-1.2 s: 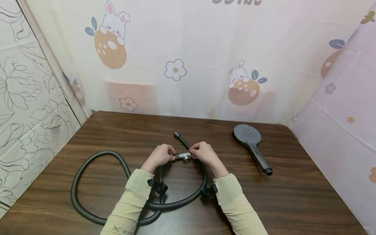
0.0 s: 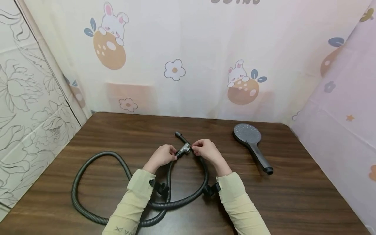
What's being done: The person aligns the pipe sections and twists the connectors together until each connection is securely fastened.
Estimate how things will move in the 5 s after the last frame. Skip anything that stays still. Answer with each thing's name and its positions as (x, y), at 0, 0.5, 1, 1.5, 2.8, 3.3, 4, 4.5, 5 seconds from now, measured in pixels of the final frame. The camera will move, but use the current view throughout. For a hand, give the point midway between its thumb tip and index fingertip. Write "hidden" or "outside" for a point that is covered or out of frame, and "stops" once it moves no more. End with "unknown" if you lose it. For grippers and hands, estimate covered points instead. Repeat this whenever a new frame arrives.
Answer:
left hand: (182, 157) (182, 155) (184, 150) (186, 143) (185, 137) stops
right hand: (197, 148) (202, 145) (212, 144) (216, 143) (240, 143) (251, 145) (268, 149) (268, 157) (265, 158)

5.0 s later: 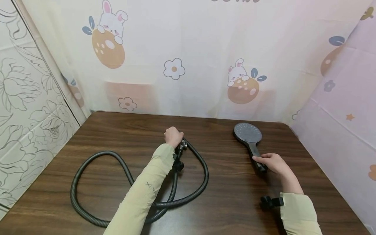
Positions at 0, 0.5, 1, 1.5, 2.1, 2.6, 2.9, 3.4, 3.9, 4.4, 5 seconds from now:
dark gray shower hose: (176, 204) (176, 203) (181, 207) (182, 215) (184, 225) (183, 228) (181, 229) (180, 231) stops
gray handheld shower head: (251, 143) (250, 143) (249, 143) (245, 142) (244, 141) (243, 139) (243, 137) (243, 133) (242, 130) (240, 128) (238, 127)
left hand: (185, 136) (189, 130) (201, 127) (207, 132) (209, 142) (209, 145) (209, 147) (211, 149) (213, 149) (214, 148) (214, 146)
right hand: (264, 157) (260, 156) (254, 153) (248, 149) (245, 148) (239, 146) (238, 145) (235, 140) (233, 137) (231, 135) (229, 135)

